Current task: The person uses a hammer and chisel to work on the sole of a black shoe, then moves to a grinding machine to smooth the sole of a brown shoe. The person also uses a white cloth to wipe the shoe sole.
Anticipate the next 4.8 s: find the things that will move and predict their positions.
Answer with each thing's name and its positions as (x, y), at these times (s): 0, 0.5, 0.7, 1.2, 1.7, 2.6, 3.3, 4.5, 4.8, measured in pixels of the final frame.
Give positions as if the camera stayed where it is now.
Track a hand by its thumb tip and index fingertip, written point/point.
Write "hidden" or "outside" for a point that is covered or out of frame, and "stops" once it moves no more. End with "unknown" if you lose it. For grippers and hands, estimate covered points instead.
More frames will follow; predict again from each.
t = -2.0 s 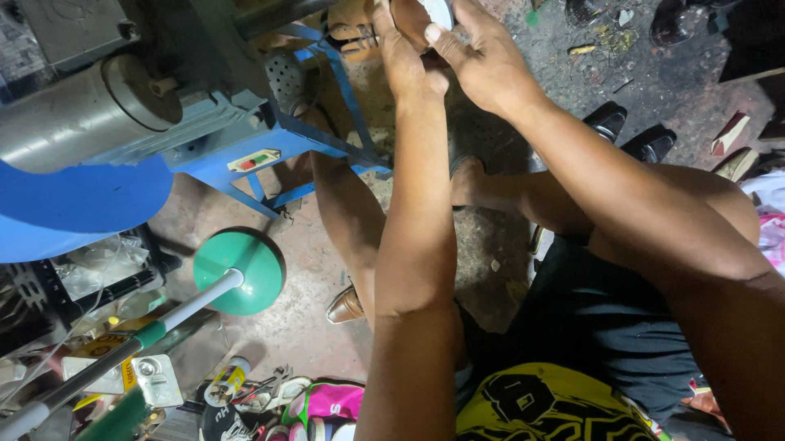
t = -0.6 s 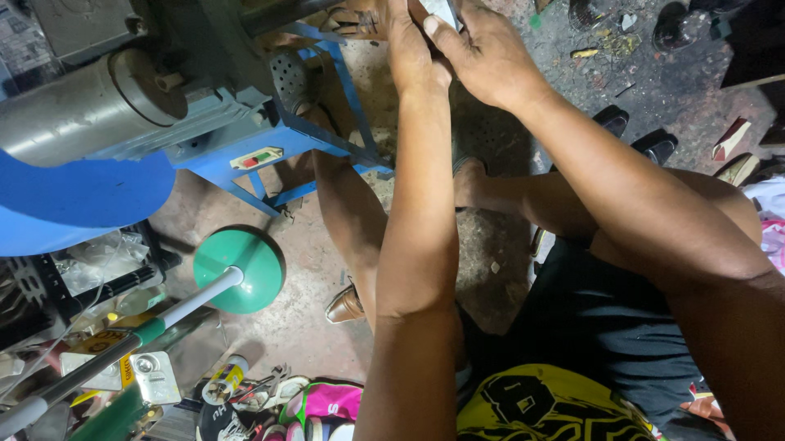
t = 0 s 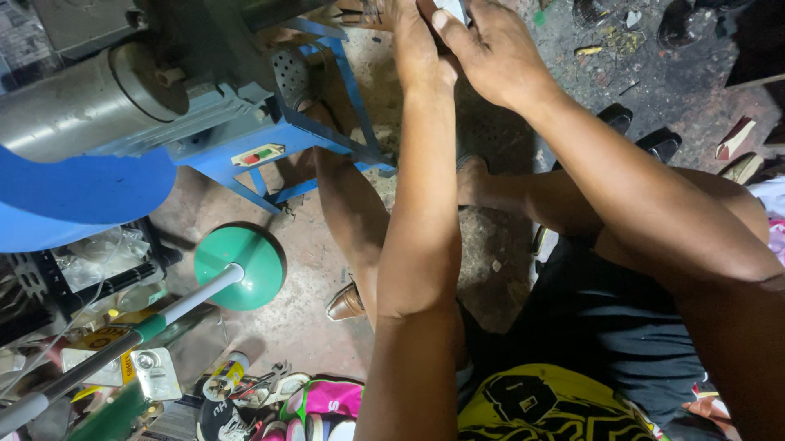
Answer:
brown leather shoe with dark sole and white-taped edge: (433, 9) (438, 14) (440, 15) (439, 21) (448, 25) (434, 21) (434, 12) (446, 20) (448, 25)
left hand: outside outside outside (411, 7)/(431, 3) (428, 18)/(415, 15) (404, 15)/(421, 8) outside (419, 13)/(449, 11) (424, 18)/(451, 15)
right hand: (441, 21)/(448, 8) (451, 32)/outside (451, 36)/(454, 6) (476, 9)/(458, 20) (478, 15)/(463, 28) (449, 39)/(447, 16) (441, 18)/(443, 9) (457, 42)/(462, 14) (462, 52)/(468, 17)

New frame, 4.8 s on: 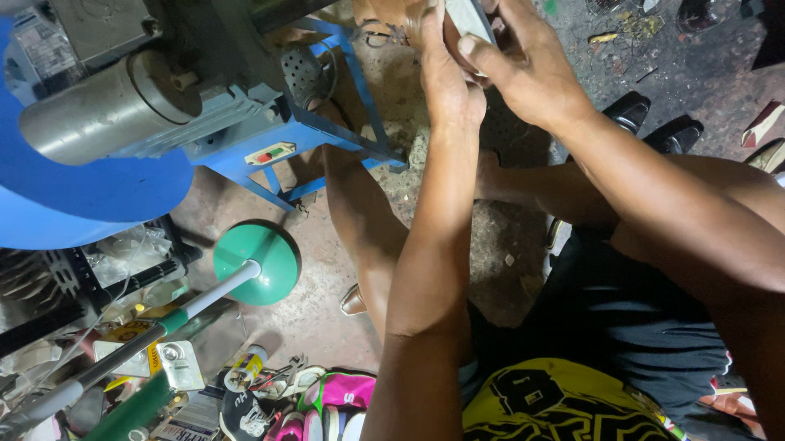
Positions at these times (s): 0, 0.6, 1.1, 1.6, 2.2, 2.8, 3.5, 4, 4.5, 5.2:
brown leather shoe with dark sole and white-taped edge: (454, 18) (421, 31) (430, 33) (425, 16) (427, 10) (434, 15) (443, 19) (436, 21) (430, 19) (431, 16)
left hand: (429, 12)/(457, 8) (397, 13)/(415, 8) (413, 18)/(413, 9) outside/(419, 3) outside outside (421, 1)/(409, 16) outside outside/(422, 0) outside
right hand: (467, 45)/(473, 9) (467, 48)/(460, 23) (472, 25)/(459, 28) (448, 23)/outside (446, 2)/outside (457, 13)/outside outside (474, 13)/(452, 18) (452, 23)/outside (457, 18)/outside

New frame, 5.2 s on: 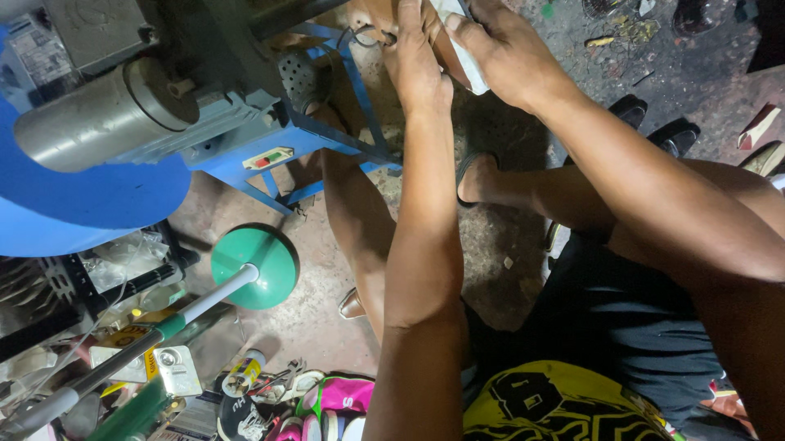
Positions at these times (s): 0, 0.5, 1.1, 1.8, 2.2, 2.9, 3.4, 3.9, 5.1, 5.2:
brown leather shoe with dark sole and white-taped edge: (429, 22) (434, 29) (429, 32) (434, 27) (437, 28) (438, 34) (450, 42) (435, 35) (441, 33) (442, 33)
left hand: outside outside/(431, 4) (411, 11)/(412, 8) outside/(428, 2) (417, 5)/(425, 3) (418, 2)/(430, 12) (439, 24)/(430, 21) (419, 18)/(413, 9) (421, 5)/(431, 5) (422, 11)/(433, 8)
right hand: (455, 24)/outside (466, 38)/outside (457, 41)/(455, 20) (464, 23)/outside (466, 29)/outside (479, 19)/(467, 36) (474, 11)/(468, 25) (451, 30)/(447, 7) (457, 19)/(455, 19) (458, 18)/(457, 14)

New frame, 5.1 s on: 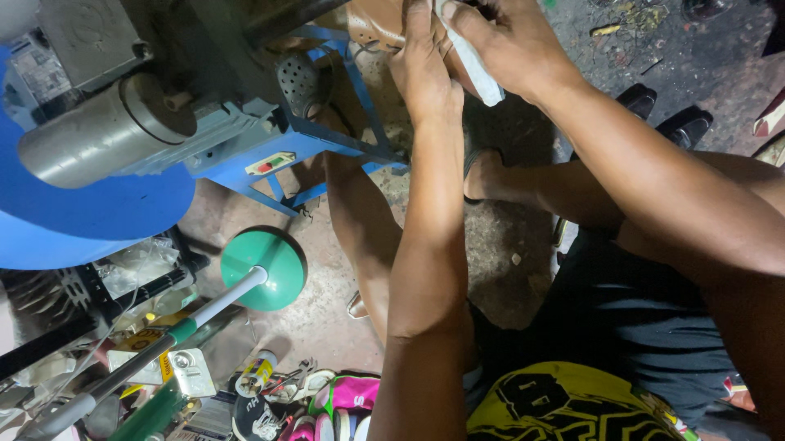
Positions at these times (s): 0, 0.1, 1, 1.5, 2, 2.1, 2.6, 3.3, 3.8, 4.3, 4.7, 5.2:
brown leather shoe with dark sole and white-taped edge: (439, 29) (439, 29) (450, 75) (542, 222) (624, 344) (646, 343) (751, 386) (701, 380) (710, 344) (676, 294) (654, 260) (625, 239)
left hand: (417, 1)/(429, 1) (419, 7)/(430, 4) (420, 40)/(454, 40) (481, 234)/(573, 222) (531, 320)/(652, 336) (537, 301)/(619, 297) (639, 406)/(596, 348) (633, 415)/(590, 370) (624, 438)/(610, 422) outside (415, 302)/(415, 294) (252, 159)/(277, 179)
right hand: (454, 14)/(452, 15) (455, 14)/(455, 9) (473, 60)/(473, 40) (621, 219)/(565, 199) (758, 388)/(673, 321) outside/(763, 349) outside (722, 419)/(751, 395) outside/(784, 250) unknown

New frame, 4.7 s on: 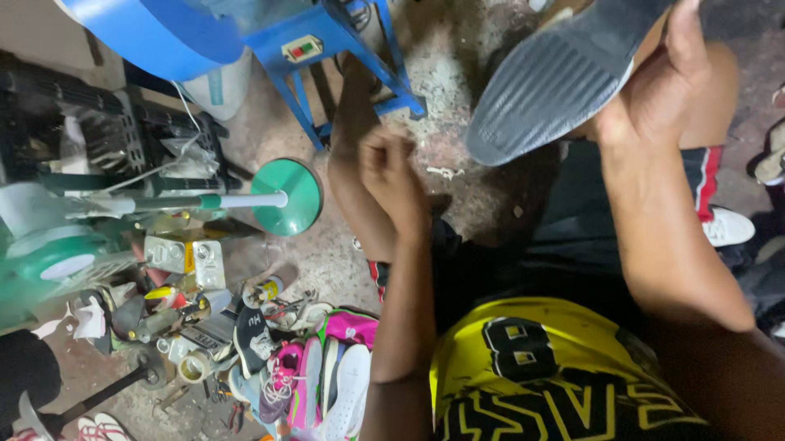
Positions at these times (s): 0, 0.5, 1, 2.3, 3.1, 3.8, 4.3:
brown leather shoe with dark sole and white-taped edge: (577, 64) (581, 103) (617, 111) (575, 138) (573, 140) (579, 142) (572, 145)
left hand: (393, 131)/(396, 135) (290, 42)/(306, 61) (319, 51)/(339, 65) (551, 165)/(550, 156) (546, 171)/(545, 158) stops
right hand: (688, 14)/(649, 0) (655, 68)/(612, 66) (698, 75)/(596, 66) (635, 92)/(588, 77) (615, 96)/(580, 85) (625, 91)/(587, 80) (620, 101)/(583, 88)

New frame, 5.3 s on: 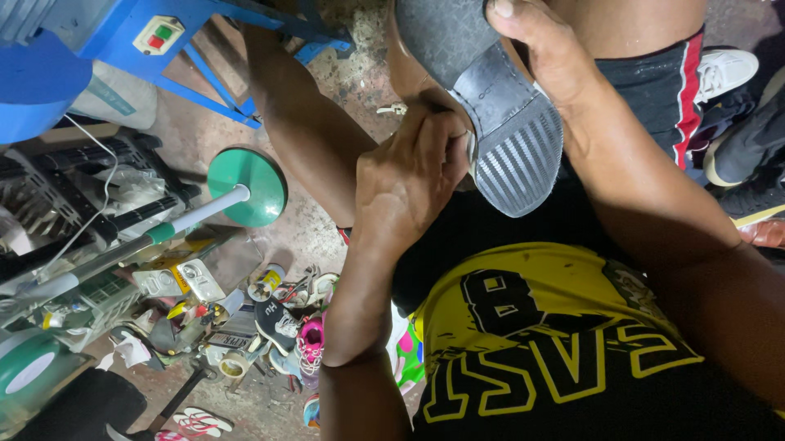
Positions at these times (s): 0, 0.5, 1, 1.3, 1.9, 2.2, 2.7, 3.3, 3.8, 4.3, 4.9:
brown leather shoe with dark sole and white-taped edge: (485, 83) (493, 75) (490, 78) (486, 85) (495, 84) (487, 87) (490, 91) stops
left hand: (462, 128)/(449, 130) (470, 133)/(456, 115) (468, 132)/(451, 117) (460, 133)/(450, 126) (466, 137)/(451, 124) (463, 138)/(458, 124) (468, 140)/(456, 130) (476, 142)/(457, 133) (480, 145)/(471, 127) (476, 142)/(462, 127) (475, 142)/(460, 126)
right hand: (505, 17)/(467, 6) outside outside (505, 17)/(486, 5) (519, 4)/outside (506, 13)/(490, 6) (506, 16)/(491, 8) outside/(488, 8) (534, 2)/(497, 12) (526, 1)/(494, 15) outside/(480, 9)

